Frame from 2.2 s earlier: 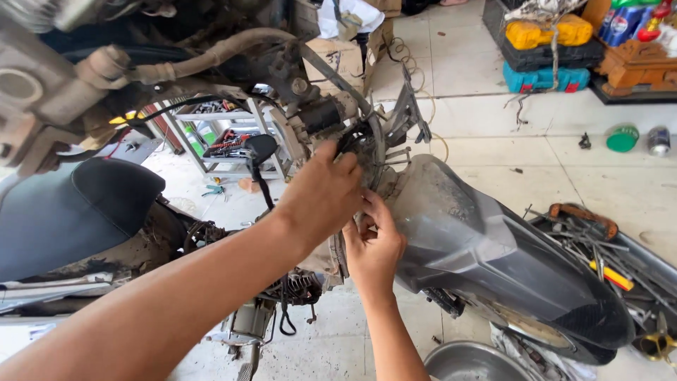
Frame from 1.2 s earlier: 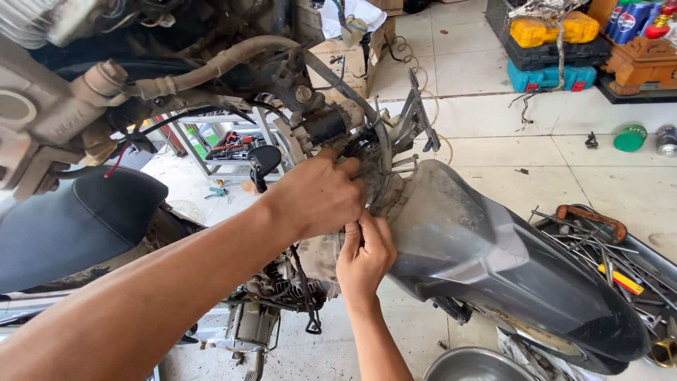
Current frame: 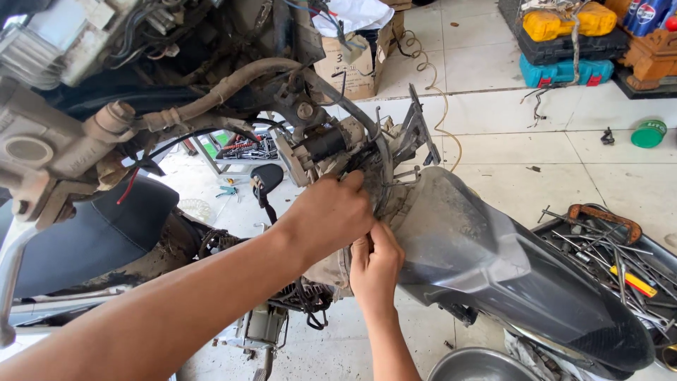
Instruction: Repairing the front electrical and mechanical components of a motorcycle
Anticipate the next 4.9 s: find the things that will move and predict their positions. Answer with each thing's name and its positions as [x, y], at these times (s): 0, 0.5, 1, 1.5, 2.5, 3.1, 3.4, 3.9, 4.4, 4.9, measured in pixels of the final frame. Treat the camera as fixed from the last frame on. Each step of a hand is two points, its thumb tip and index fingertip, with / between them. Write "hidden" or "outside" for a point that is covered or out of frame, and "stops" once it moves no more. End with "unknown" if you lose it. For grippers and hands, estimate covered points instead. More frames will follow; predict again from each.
wiring harness end with tan sleeve and white connectors: hidden hidden hidden hidden hidden hidden hidden hidden [347, 231] [358, 242]
left hand: [343, 208]/[344, 218] [352, 201]/[345, 205] [347, 216]/[340, 215] [348, 237]/[327, 222] [331, 232]/[331, 227] [341, 239]/[313, 237] [336, 233]/[330, 227] [334, 237]/[328, 232] [281, 250]/[321, 217] [362, 223]/[367, 228]
right hand: [358, 224]/[354, 223] [359, 222]/[350, 216] [359, 228]/[359, 219] [355, 234]/[354, 226] [346, 237]/[353, 227] [342, 236]/[351, 235] [351, 234]/[353, 228] [344, 237]/[353, 232] [352, 253]/[364, 235] [348, 251]/[362, 235]

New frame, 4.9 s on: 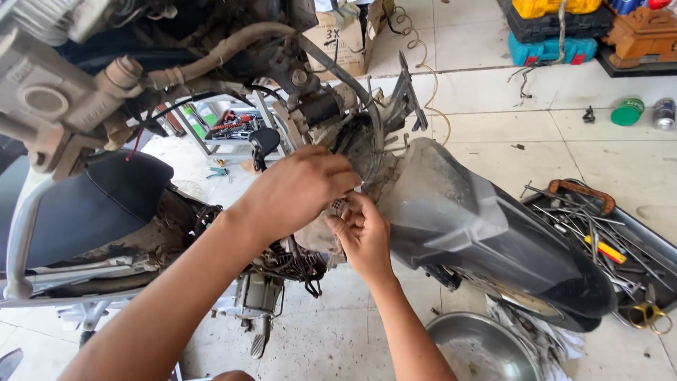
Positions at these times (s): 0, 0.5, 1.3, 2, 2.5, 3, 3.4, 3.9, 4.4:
wiring harness end with tan sleeve and white connectors: [338, 205] [340, 199] [332, 189] [317, 183] stops
left hand: [341, 185]/[345, 190] [323, 194]/[337, 171] [344, 197]/[329, 170] [305, 177]/[306, 172] [302, 180]/[303, 174] [297, 180]/[303, 174] [303, 181]/[306, 175] stops
right hand: [330, 216]/[344, 201] [335, 213]/[341, 194] [339, 202]/[346, 184] [334, 204]/[340, 196] [334, 209]/[342, 200] [330, 216]/[347, 198] [324, 215]/[341, 198] stops

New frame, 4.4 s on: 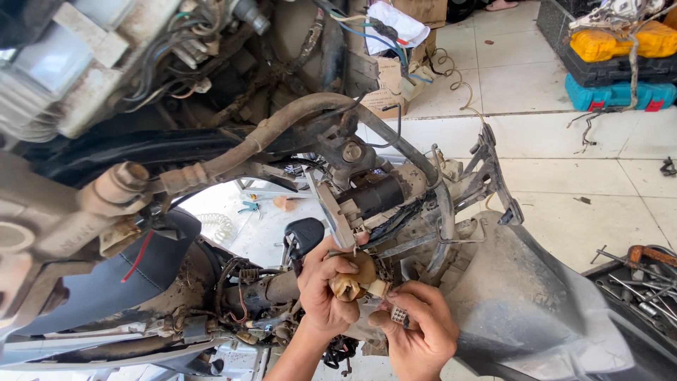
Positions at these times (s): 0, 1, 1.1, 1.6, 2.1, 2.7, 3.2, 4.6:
wiring harness end with tan sleeve and white connectors: [365, 278] [351, 288] [350, 290] [347, 296] [349, 299] [360, 303] [363, 300] [364, 290]
black ignition key with strap: [305, 234] [290, 257] [288, 262] [283, 266] [285, 259] [302, 244] stops
left hand: [351, 286]/[355, 270] [364, 298]/[351, 260] [362, 300]/[351, 262] [367, 298]/[355, 270] [357, 297]/[351, 277] [361, 323]/[353, 294] [362, 329]/[352, 292] [370, 312]/[354, 281]
right hand: [370, 311]/[391, 296] [307, 260]/[294, 248] [315, 257]/[280, 242] [287, 263]/[280, 259] [280, 266]/[278, 252] [386, 360]/[400, 317] [407, 334]/[401, 307] [411, 335]/[408, 306]

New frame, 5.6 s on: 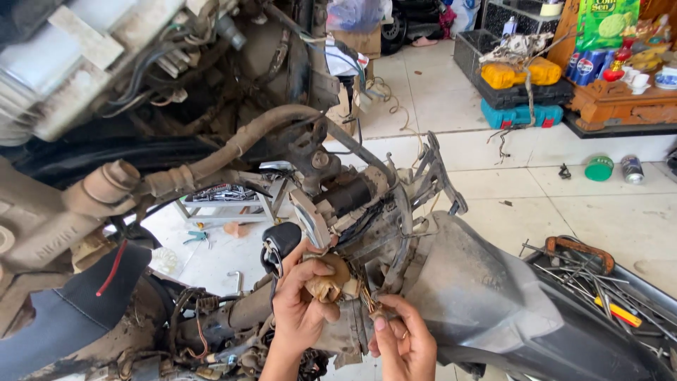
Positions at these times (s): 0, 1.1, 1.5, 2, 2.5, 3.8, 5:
left hand: [343, 306]/[330, 273] [331, 305]/[328, 278] [329, 305]/[325, 275] [325, 294]/[324, 272] [340, 297]/[335, 274] [373, 304]/[364, 298] [371, 290]/[361, 297]
right hand: [379, 324]/[382, 302] [373, 297]/[373, 290] [378, 299]/[380, 294] [367, 325]/[369, 304] [375, 311]/[377, 281] [378, 314]/[387, 293] [372, 315]/[376, 297]

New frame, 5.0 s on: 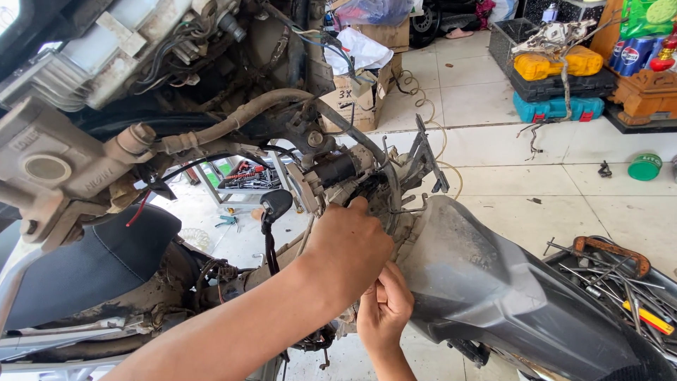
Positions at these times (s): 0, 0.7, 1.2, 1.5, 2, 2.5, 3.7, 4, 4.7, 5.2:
wiring harness end with tan sleeve and white connectors: hidden [365, 270] hidden hidden hidden hidden hidden [344, 246] [354, 252] [352, 253]
left hand: [361, 253]/[353, 259] [344, 254]/[344, 254] [349, 255]/[341, 259] [378, 277]/[368, 279] [372, 249]/[365, 250] [357, 250]/[350, 250] [375, 258]/[370, 263] [380, 262]/[381, 264] [277, 213]/[274, 199] [284, 212]/[280, 208]
right hand: [364, 278]/[368, 262] [366, 277]/[366, 266] [365, 279]/[364, 268] [361, 275]/[362, 268] [358, 280]/[359, 268] [364, 274]/[365, 253] [370, 280]/[371, 290] [371, 280]/[373, 280] [370, 272]/[370, 253] [367, 272]/[370, 252]

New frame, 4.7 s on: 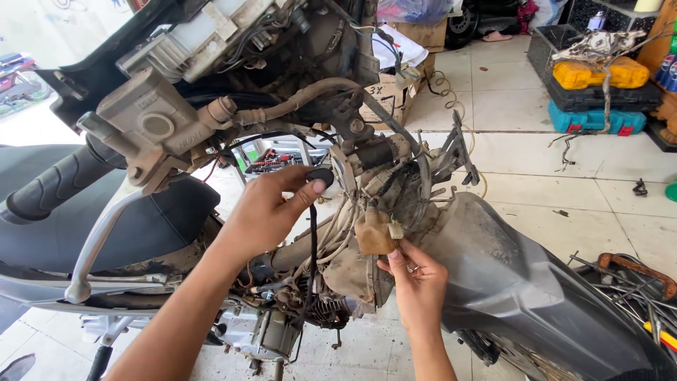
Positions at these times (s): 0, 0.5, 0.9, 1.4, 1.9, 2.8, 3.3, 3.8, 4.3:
wiring harness end with tan sleeve and white connectors: [377, 235] [376, 235] [374, 233] [377, 245] [382, 258] hidden hidden hidden hidden
left hand: [318, 186]/[314, 175] [323, 187]/[318, 184] [321, 180]/[327, 187] [384, 256]/[399, 229] [370, 226]/[374, 228] [367, 229]/[363, 231] [367, 232]/[366, 234] [377, 232]/[373, 227] [376, 236]/[368, 238]
right hand: [390, 254]/[392, 238] [388, 254]/[392, 237] [386, 252]/[390, 236] [382, 263]/[383, 262] [382, 253]/[387, 237] [381, 252]/[383, 236] [382, 254]/[385, 238] [389, 257]/[391, 241] [387, 256]/[387, 246]

